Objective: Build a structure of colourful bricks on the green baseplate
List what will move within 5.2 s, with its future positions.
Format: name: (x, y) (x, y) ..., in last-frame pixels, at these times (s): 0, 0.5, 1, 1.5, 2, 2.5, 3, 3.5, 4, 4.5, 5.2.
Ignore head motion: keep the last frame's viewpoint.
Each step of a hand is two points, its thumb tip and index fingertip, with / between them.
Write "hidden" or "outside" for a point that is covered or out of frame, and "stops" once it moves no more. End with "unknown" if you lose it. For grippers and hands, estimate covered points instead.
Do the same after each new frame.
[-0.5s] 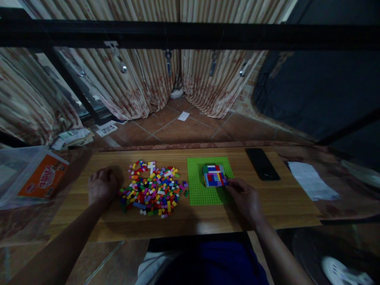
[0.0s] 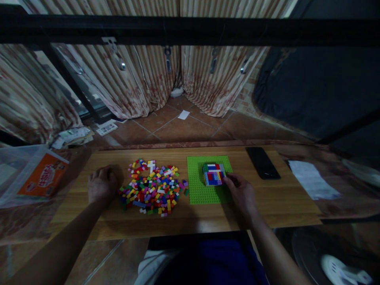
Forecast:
green baseplate with colourful brick structure: (211, 179) (211, 179) (211, 179) (210, 178) (211, 183) (215, 196) (214, 196) (214, 196) (215, 196) (216, 197) (212, 195)
left hand: (113, 173)/(111, 169) (112, 174)/(111, 169) (112, 174)/(112, 169) (111, 174)/(111, 169) (111, 174)/(111, 169) (112, 174)/(111, 169) (112, 174)/(111, 169) (112, 174)/(111, 169) (111, 175)/(112, 170) (137, 174)/(138, 169) (211, 181)/(213, 173)
right hand: (225, 177)/(226, 175) (224, 178)/(223, 177) (235, 170)/(231, 170) (201, 163)/(204, 154) (200, 172)/(203, 171) (204, 179)/(206, 181) (203, 174)/(206, 182) (203, 174)/(207, 182) (203, 174)/(207, 181) (207, 169)/(206, 178) (225, 181)/(219, 172)

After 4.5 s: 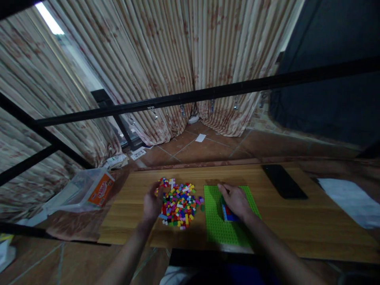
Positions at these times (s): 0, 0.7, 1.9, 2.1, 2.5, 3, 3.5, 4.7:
green baseplate with colourful brick structure: (232, 213) (227, 212) (231, 207) (241, 217) (249, 215) (222, 210) (225, 209) (226, 207)
left hand: (162, 188)/(163, 184) (225, 197)/(228, 190) (233, 193)/(239, 192) (245, 201)/(252, 201) (261, 212)/(257, 201) (227, 202)/(231, 198) (226, 195)/(231, 190) (235, 223)/(230, 198)
right hand: (220, 185)/(221, 194) (240, 197)/(233, 188) (242, 197)/(236, 191) (251, 213)/(250, 203) (255, 227)/(258, 215) (226, 223)/(228, 209) (238, 220)/(238, 208) (266, 196)/(269, 188)

